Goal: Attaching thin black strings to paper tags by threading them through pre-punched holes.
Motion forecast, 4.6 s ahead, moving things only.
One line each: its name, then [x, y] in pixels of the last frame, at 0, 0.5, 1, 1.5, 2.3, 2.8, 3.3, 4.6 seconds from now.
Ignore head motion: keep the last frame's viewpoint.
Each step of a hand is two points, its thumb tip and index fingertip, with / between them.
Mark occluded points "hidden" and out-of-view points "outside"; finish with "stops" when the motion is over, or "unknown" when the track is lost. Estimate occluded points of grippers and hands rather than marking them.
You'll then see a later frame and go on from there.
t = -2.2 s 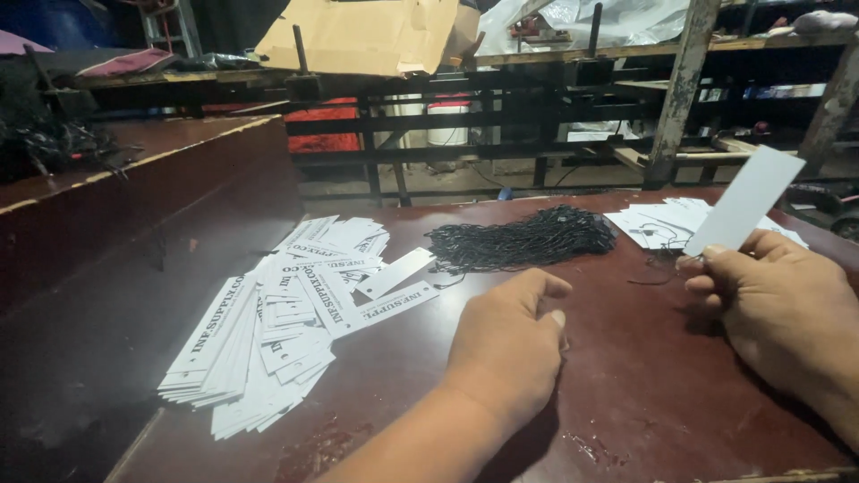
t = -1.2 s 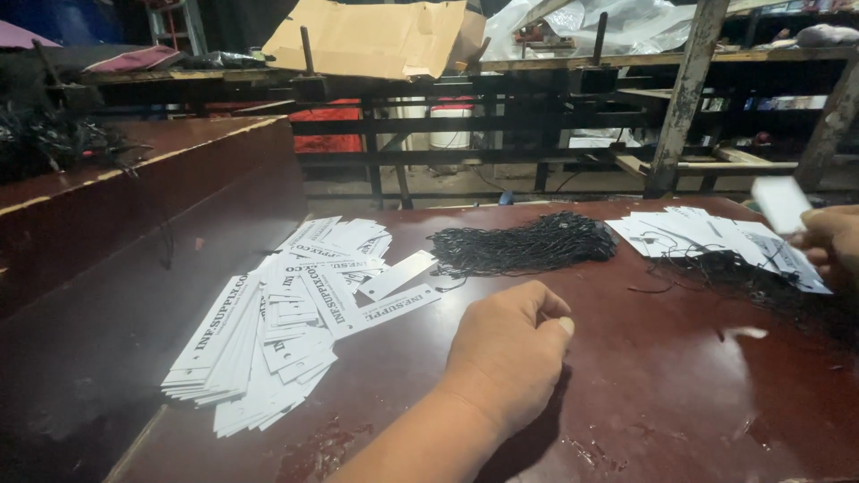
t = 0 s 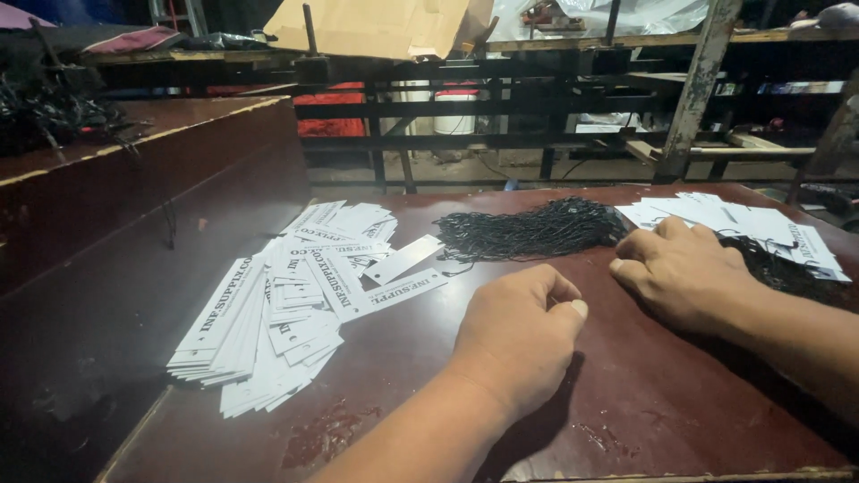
left hand: [571, 306]/[582, 313] [571, 306]/[582, 313] [570, 308]/[581, 315] [572, 308]/[584, 317] [547, 292]/[545, 303] [549, 301]/[545, 314] [550, 303]/[546, 315] [552, 291]/[502, 272]
right hand: [612, 258]/[617, 255] [615, 258]/[623, 249] [621, 257]/[624, 238] [632, 260]/[649, 272] [631, 282]/[650, 268] [630, 297]/[643, 304] [657, 275]/[663, 289] [708, 274]/[683, 274]

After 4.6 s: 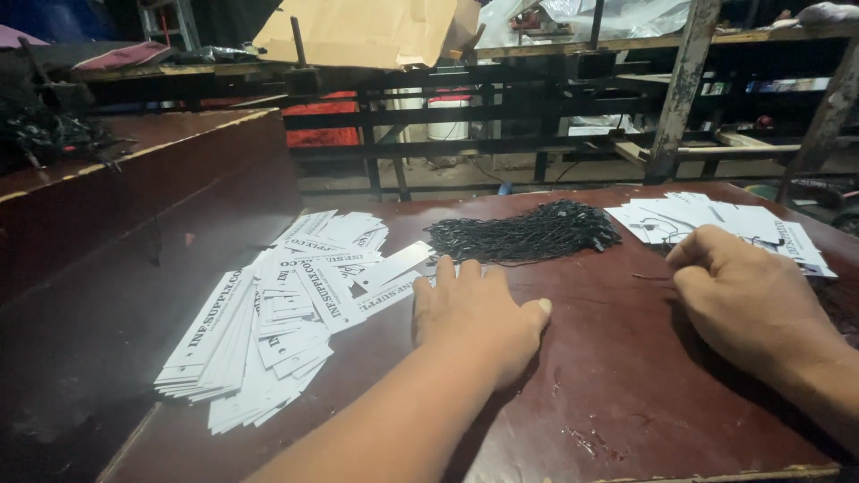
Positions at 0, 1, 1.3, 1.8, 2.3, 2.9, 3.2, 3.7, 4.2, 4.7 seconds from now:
thin black string: hidden [564, 297] [566, 296] [549, 292] [533, 311] [533, 325] [541, 326] [543, 319] stops
left hand: [541, 296]/[492, 278] [437, 280]/[451, 273] [437, 298]/[450, 304] [514, 294]/[496, 294] [529, 285]/[517, 313] [530, 284]/[520, 310] [534, 277]/[515, 297] [351, 289]/[309, 269] [329, 293]/[325, 269] [360, 273]/[324, 276]
right hand: [695, 274]/[671, 275] [663, 274]/[657, 271] [662, 276]/[658, 272] [583, 323]/[586, 298] [542, 314]/[543, 307] [543, 315]/[546, 319] [546, 309]/[556, 320] [550, 304]/[551, 324] stops

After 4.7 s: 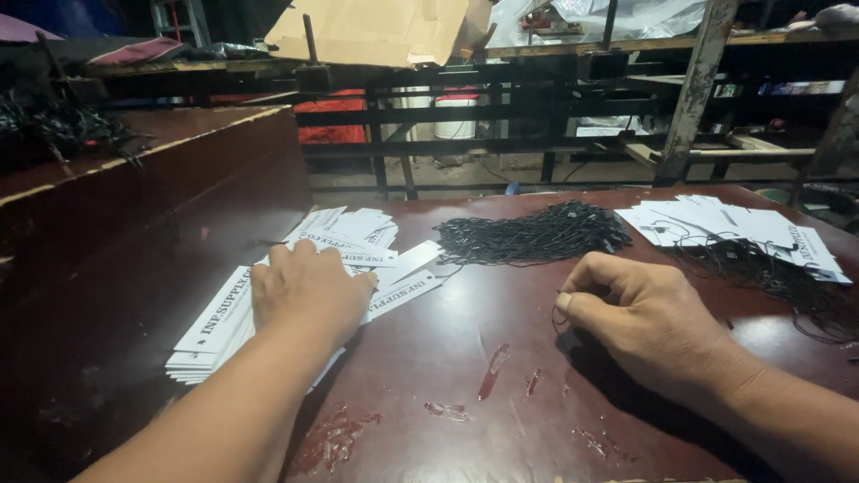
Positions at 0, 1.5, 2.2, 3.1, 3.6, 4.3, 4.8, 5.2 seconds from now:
white printed paper tag: [362, 259] [384, 260] hidden [446, 245] [513, 283] [543, 292] [548, 297] [539, 324]
left hand: [370, 269]/[334, 271] [340, 259]/[363, 256] [350, 244]/[365, 248] [403, 269]/[413, 268] [502, 309]/[512, 266] [562, 313]/[559, 284] [555, 291]/[568, 265] [559, 309]/[583, 285]
right hand: [564, 301]/[566, 324] [560, 304]/[561, 324] [562, 301]/[563, 321] [563, 302]/[563, 323] [563, 296]/[567, 315] [570, 291]/[574, 311] [568, 293]/[568, 315] [570, 287]/[573, 308]

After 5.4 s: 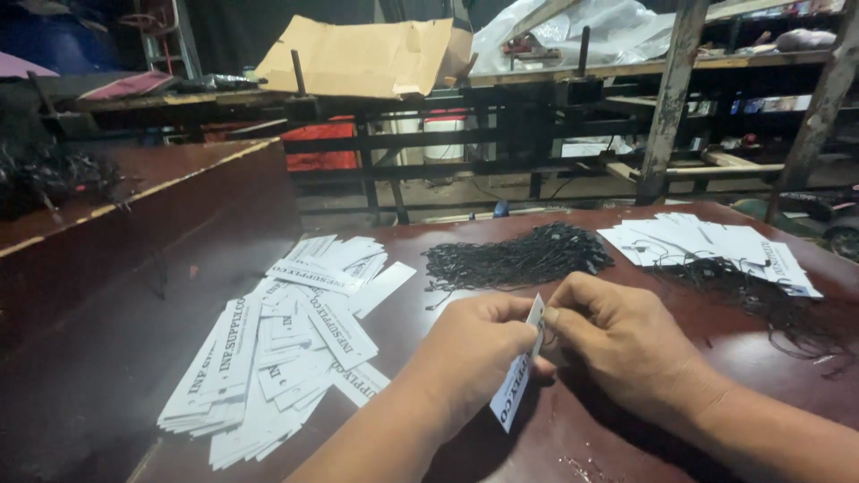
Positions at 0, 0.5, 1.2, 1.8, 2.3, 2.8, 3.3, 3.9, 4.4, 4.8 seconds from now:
white printed paper tag: [519, 365] [517, 366] [517, 367] [518, 369] [516, 367] [517, 365] [526, 372] [546, 394] [544, 394] [538, 397]
left hand: [538, 343]/[568, 326] [531, 337]/[558, 320] [538, 335]/[560, 324] [536, 342]/[561, 325] [534, 337]/[554, 324] [535, 339]/[554, 324] [535, 308]/[552, 325] [527, 324]/[521, 337] [525, 322]/[521, 338] [517, 322]/[515, 344]
right hand: [553, 317]/[559, 337] [547, 319]/[557, 337] [550, 314]/[558, 334] [549, 318]/[558, 338] [550, 323]/[559, 340] [550, 323]/[557, 341] [547, 318]/[557, 338] [535, 331]/[554, 345] [534, 332]/[552, 347] [546, 315]/[579, 353]

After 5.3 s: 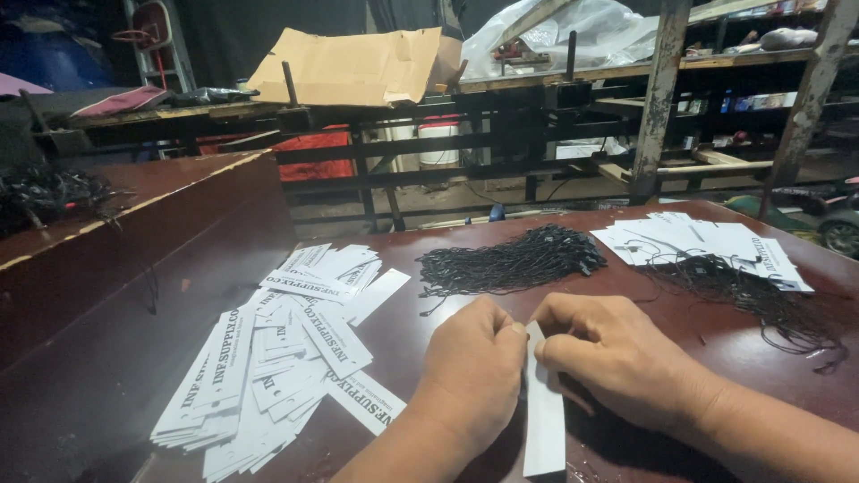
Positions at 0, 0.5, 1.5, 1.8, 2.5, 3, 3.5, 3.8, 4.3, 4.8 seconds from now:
thin black string: [528, 337] [525, 314] [502, 315] [499, 321] [520, 319] [517, 306] [513, 317] [499, 309] [502, 306] hidden
white printed paper tag: [545, 400] [558, 359] [548, 364] [553, 354] [550, 352] [555, 347] [552, 338] [546, 345] [531, 320] [539, 336]
left hand: [510, 327]/[509, 348] [486, 325]/[490, 332] [476, 305]/[478, 312] [464, 299]/[458, 303] [524, 355]/[507, 356] [495, 315]/[493, 343] [483, 296]/[457, 291] [525, 328]/[501, 296] [494, 314]/[503, 337] [516, 322]/[479, 255]
right hand: [555, 355]/[543, 366] [564, 317]/[540, 293] [546, 351]/[526, 328] [558, 346]/[525, 327] [547, 336]/[526, 319] [562, 333]/[533, 322] [563, 334]/[535, 322] [549, 340]/[529, 337] [547, 322]/[533, 316] [555, 345]/[529, 323]

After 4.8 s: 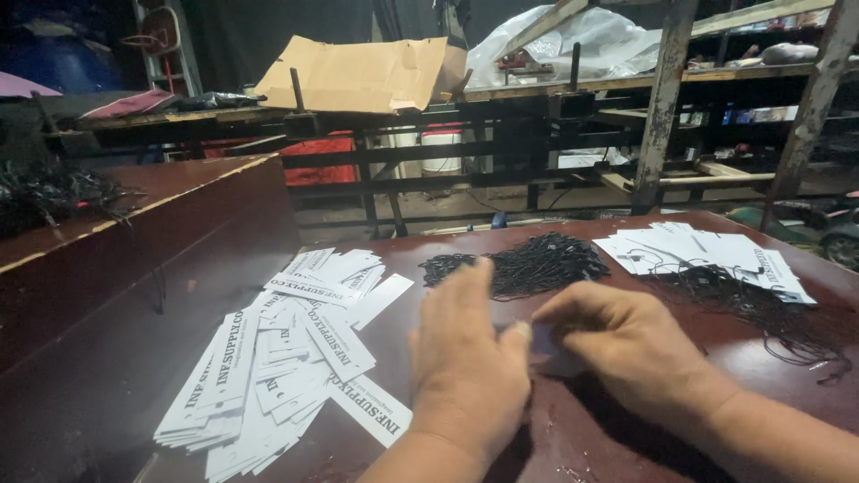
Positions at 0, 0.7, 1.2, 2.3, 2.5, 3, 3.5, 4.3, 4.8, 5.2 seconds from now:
thin black string: hidden hidden [532, 337] [538, 331] [543, 326] [548, 321] [539, 310] [544, 313] [544, 324] [545, 328]
white printed paper tag: [544, 343] [565, 301] [570, 289] [571, 267] [584, 260] [602, 251] [620, 246] [616, 246] [599, 249] [596, 249]
left hand: [520, 329]/[484, 262] [525, 334]/[517, 347] [526, 341]/[524, 346] [523, 341]/[529, 351] [522, 338]/[527, 348] [524, 339]/[527, 353] [498, 324]/[501, 344] [496, 330]/[500, 349] [495, 336]/[503, 348] [492, 338]/[505, 349]
right hand: [559, 352]/[534, 330] [533, 340]/[516, 352] [555, 306]/[540, 318] [550, 314]/[535, 315] [563, 304]/[557, 305] [578, 299]/[585, 296] [589, 292]/[596, 283] [596, 290]/[604, 286] [590, 295]/[598, 277] [588, 294]/[602, 287]

